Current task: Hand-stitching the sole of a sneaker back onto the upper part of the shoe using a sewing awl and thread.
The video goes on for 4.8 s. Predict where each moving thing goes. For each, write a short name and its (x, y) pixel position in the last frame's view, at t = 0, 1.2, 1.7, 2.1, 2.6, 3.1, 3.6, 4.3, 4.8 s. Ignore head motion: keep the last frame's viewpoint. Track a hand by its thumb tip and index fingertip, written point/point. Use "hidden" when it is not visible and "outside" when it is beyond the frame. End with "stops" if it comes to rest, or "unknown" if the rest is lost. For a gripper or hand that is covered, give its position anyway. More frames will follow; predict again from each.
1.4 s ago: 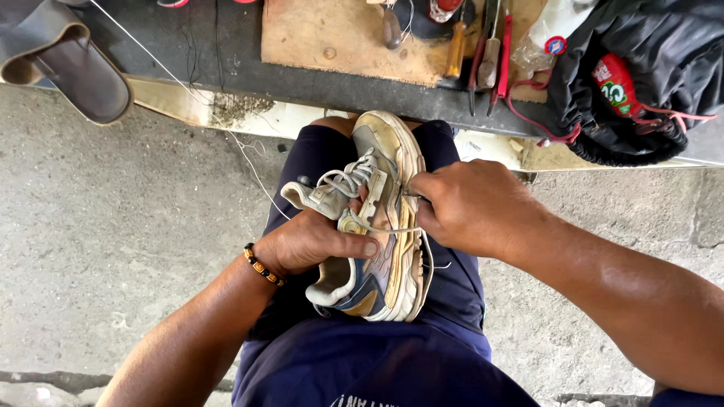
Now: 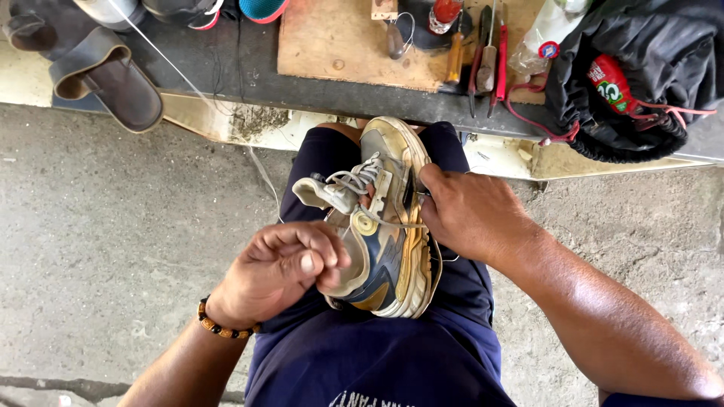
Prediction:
red-handled sewing awl: (423, 196) (509, 221) (446, 203) (441, 194) (457, 205) stops
white stitching thread: (258, 164) (451, 189) (291, 226) (298, 219) (282, 192) (277, 188) stops
left hand: (319, 258)/(330, 263) (357, 195)/(372, 196) (232, 251)/(257, 222) (296, 230)/(301, 206) (364, 241)/(375, 212) (366, 248)/(371, 229) (369, 254)/(367, 234) (359, 254)/(354, 241) (360, 253)/(353, 241)
right hand: (423, 201)/(430, 190) (515, 194)/(488, 197) (435, 209)/(430, 195) (443, 197)/(439, 182) (441, 208)/(437, 187) (445, 210)/(443, 190) (442, 210)/(438, 190) stops

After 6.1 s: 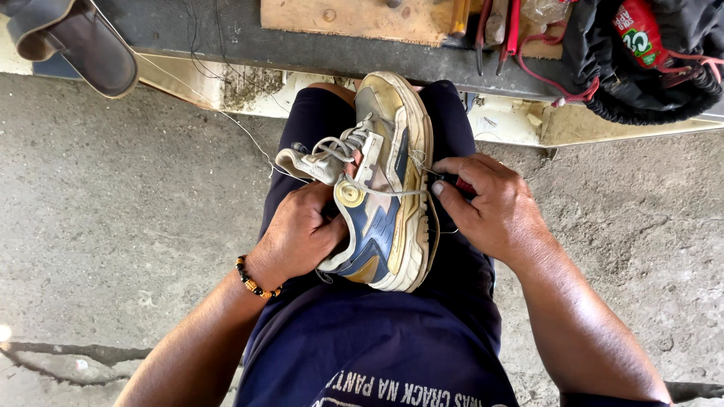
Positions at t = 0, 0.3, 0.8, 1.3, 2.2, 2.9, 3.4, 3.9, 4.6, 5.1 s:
red-handled sewing awl: (456, 181) (456, 183) (456, 183) (457, 184) (459, 182) (500, 196) (469, 188) (464, 178) (462, 169) (461, 170)
white stitching thread: (265, 156) (264, 157) (264, 157) (263, 155) (263, 155) (251, 167) (244, 163) (243, 158) (234, 132) (245, 139)
left hand: (355, 211)/(347, 210) (356, 212)/(349, 210) (356, 210)/(348, 209) (349, 205)/(345, 212) (349, 192)/(359, 197) (312, 206)/(310, 210) (303, 208)/(308, 205) (303, 205)/(310, 197) (276, 183)/(272, 166) (296, 193)/(295, 177)
right hand: (438, 183)/(435, 163) (439, 183)/(436, 164) (437, 185)/(435, 166) (439, 185)/(437, 167) (440, 183)/(436, 162) (503, 166)/(480, 163) (454, 191)/(448, 171) (450, 181)/(448, 162) (443, 169)/(438, 148) (440, 171)/(438, 149)

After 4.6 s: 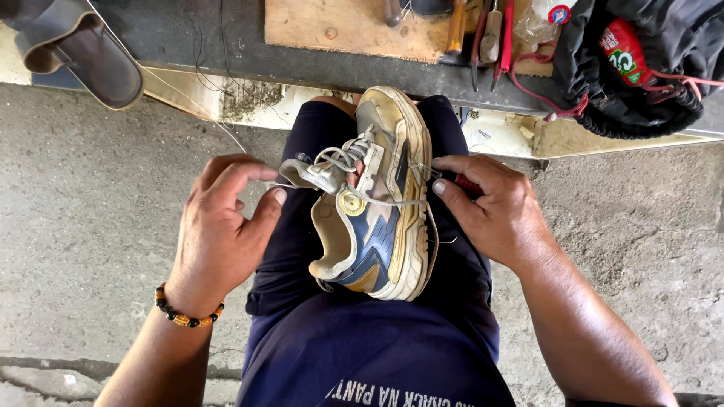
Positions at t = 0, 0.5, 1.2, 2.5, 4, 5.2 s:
red-handled sewing awl: (459, 181) (458, 182) (459, 185) (447, 174) hidden (431, 191)
white stitching thread: (238, 145) (248, 151) (256, 153) (259, 154) (257, 169) (256, 163)
left hand: (278, 194)/(274, 177) (297, 203)/(297, 188) (303, 209)/(312, 197) (352, 210)/(375, 183) (333, 232)/(320, 255) (377, 244)/(383, 191)
right hand: (440, 180)/(436, 161) (438, 182)/(435, 162) (441, 186)/(439, 169) (438, 173)/(436, 145) (416, 184)/(434, 194) (432, 194)/(419, 169)

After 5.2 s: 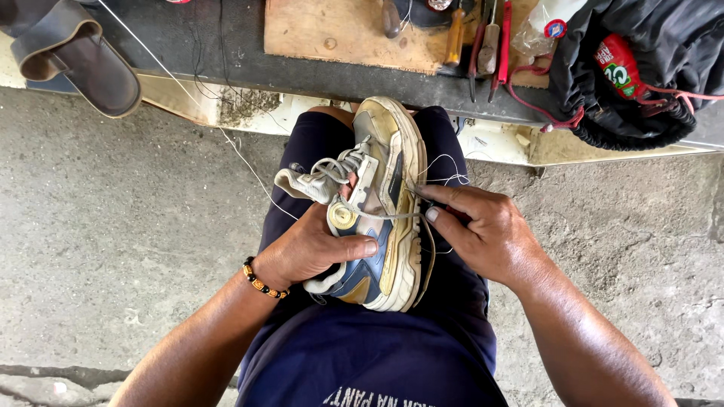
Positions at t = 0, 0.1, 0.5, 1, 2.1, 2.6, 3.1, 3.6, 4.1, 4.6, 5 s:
red-handled sewing awl: (429, 203) (429, 203) (425, 193) (406, 185) (421, 207) (419, 195) (420, 195) (454, 191) (520, 191) (444, 219) (455, 217)
white stitching thread: (253, 172) (254, 171) (255, 168) (255, 168) (241, 182) (259, 171) (264, 174) (255, 178) (259, 162) (260, 164) (264, 166)
left hand: (374, 255)/(380, 202) (373, 256)/(380, 203) (380, 243)/(390, 191) (376, 251)/(381, 205) (321, 264)/(311, 215) (325, 222)/(334, 220) (361, 204)/(381, 191) (373, 210)/(370, 188) (370, 223)/(357, 190) (367, 207)/(358, 183) (366, 204)/(366, 198)
right hand: (430, 207)/(417, 182) (429, 206)/(416, 183) (436, 200)/(427, 193) (419, 195)/(419, 190) (410, 216)/(430, 209) (413, 203)/(428, 190) (416, 201)/(425, 182) (411, 193)/(464, 190) (532, 170)/(534, 190) (445, 223)/(435, 214) (437, 214)/(439, 196)

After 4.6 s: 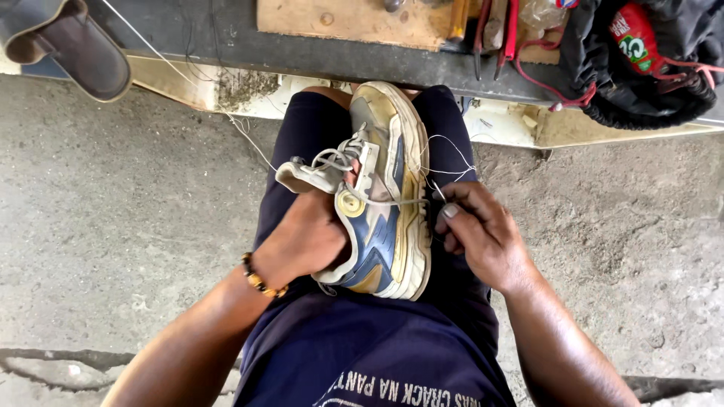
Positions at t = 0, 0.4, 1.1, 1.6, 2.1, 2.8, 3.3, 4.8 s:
red-handled sewing awl: (448, 205) (460, 203) (448, 193) (456, 214) (445, 169) (445, 173) (508, 229) (472, 196)
white stitching thread: (258, 149) (260, 152) (260, 148) (264, 148) (204, 145) (417, 169) (458, 199) (433, 183)
left hand: (368, 193)/(358, 168) (367, 190)/(367, 184) (362, 178)/(361, 173) (289, 220)/(292, 226) (251, 197)/(238, 176) (380, 206)/(380, 182) (444, 192)/(432, 197) (397, 175)/(420, 164)
right hand: (449, 209)/(439, 199) (441, 200)/(443, 180) (454, 169)/(438, 164) (459, 197)/(446, 189) (437, 169)/(432, 152) (439, 178)/(432, 159) (511, 232)/(480, 220) (455, 198)/(452, 209)

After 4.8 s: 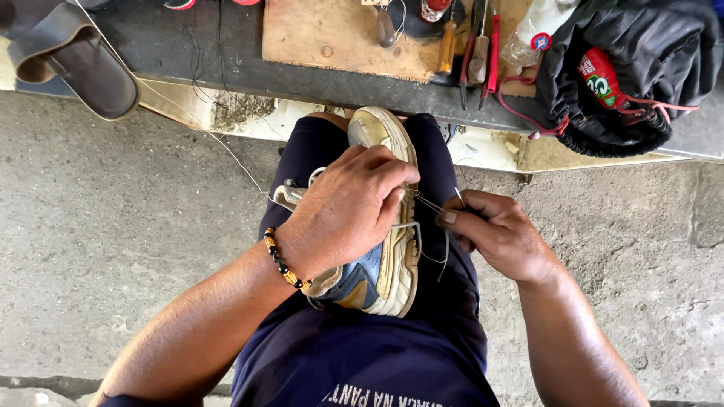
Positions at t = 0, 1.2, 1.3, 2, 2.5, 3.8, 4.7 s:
red-handled sewing awl: (462, 214) (442, 196) (441, 196) (441, 205) (455, 196) (449, 205) (465, 197)
white stitching thread: (425, 201) (435, 164) (434, 165) (418, 163) (423, 179) (419, 174) (428, 188)
left hand: (393, 192)/(414, 182) (417, 162)/(418, 172) (414, 163)/(412, 173) (399, 157)/(396, 167) (412, 178)/(409, 175) (406, 167)/(401, 174) (417, 175)/(411, 178)
right hand: (446, 215)/(443, 226) (419, 194)/(425, 187) (421, 197)/(428, 192) (423, 204)/(429, 176) (440, 194)/(445, 168) (434, 203)/(434, 184) (448, 199)/(448, 177)

